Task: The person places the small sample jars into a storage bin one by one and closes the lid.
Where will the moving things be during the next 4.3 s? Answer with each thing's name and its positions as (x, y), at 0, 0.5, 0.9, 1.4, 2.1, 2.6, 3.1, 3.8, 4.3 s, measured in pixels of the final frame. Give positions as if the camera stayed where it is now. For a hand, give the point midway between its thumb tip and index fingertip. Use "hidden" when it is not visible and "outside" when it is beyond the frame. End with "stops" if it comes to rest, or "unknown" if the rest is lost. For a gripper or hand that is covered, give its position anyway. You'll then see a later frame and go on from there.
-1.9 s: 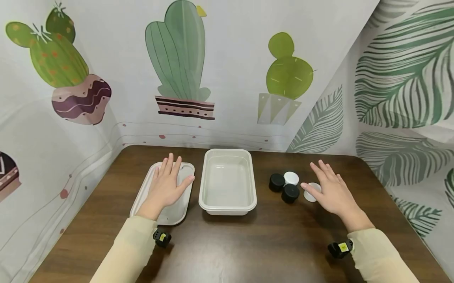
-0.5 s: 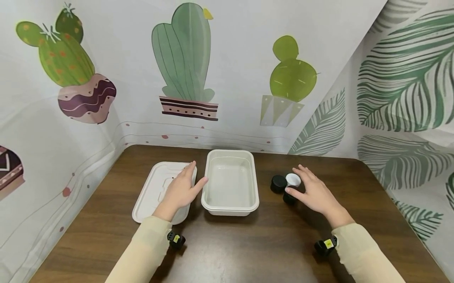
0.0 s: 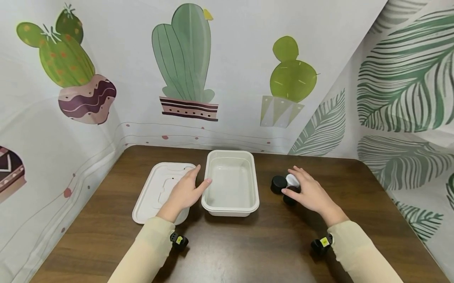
small black jar: (279, 185) (279, 185) (279, 185) (279, 183) (279, 183) (281, 179) (280, 176) (278, 174) (276, 174)
right hand: (287, 180) (283, 180) (281, 182) (280, 182) (280, 181) (281, 177) (280, 174) (278, 172) (276, 170)

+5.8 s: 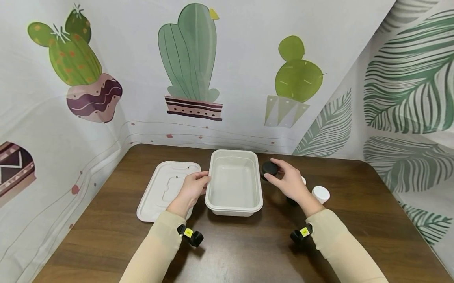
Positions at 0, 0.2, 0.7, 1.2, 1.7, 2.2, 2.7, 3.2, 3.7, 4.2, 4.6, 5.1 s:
small black jar: (270, 170) (269, 169) (269, 165) (264, 163) (256, 165) (248, 167) (242, 168) (236, 170) (230, 172) (225, 172) stops
right hand: (269, 167) (268, 167) (268, 162) (264, 161) (257, 162) (249, 165) (242, 166) (235, 168) (229, 170) (225, 170) stops

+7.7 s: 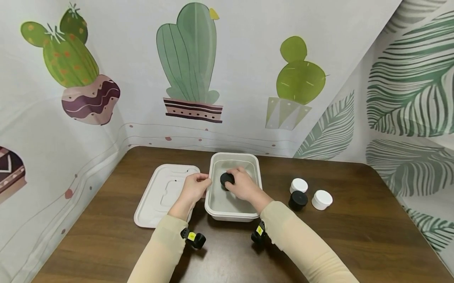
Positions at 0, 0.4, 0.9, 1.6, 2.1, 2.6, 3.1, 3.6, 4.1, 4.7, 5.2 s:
right hand: (227, 177) (228, 178) (228, 179) (227, 180) (228, 177) (228, 175) (232, 178) (239, 178) (247, 178) (257, 179) (268, 180)

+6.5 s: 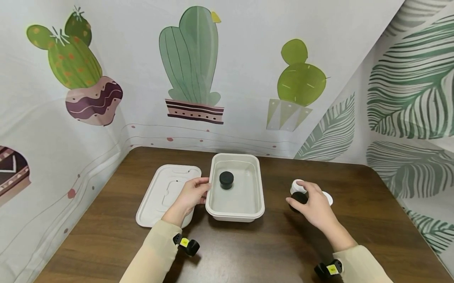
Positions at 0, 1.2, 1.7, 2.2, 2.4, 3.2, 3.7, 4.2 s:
small black jar: (299, 200) (297, 201) (296, 202) (294, 199) (293, 196) (288, 190) (283, 186) (277, 182)
right hand: (295, 191) (298, 199) (298, 200) (295, 196) (294, 194) (289, 187) (284, 182) (278, 179)

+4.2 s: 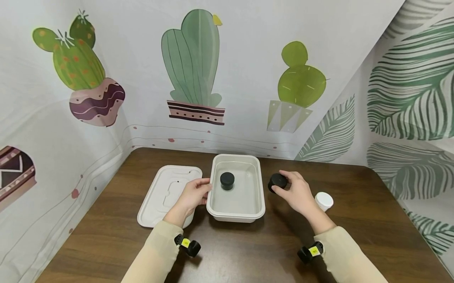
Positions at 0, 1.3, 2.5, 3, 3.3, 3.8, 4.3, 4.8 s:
small black jar: (277, 182) (270, 173) (255, 172) (248, 173) (246, 173) (245, 174) (242, 176) (242, 178)
right hand: (278, 179) (270, 171) (255, 169) (248, 171) (245, 172) (243, 173) (241, 174) (241, 177)

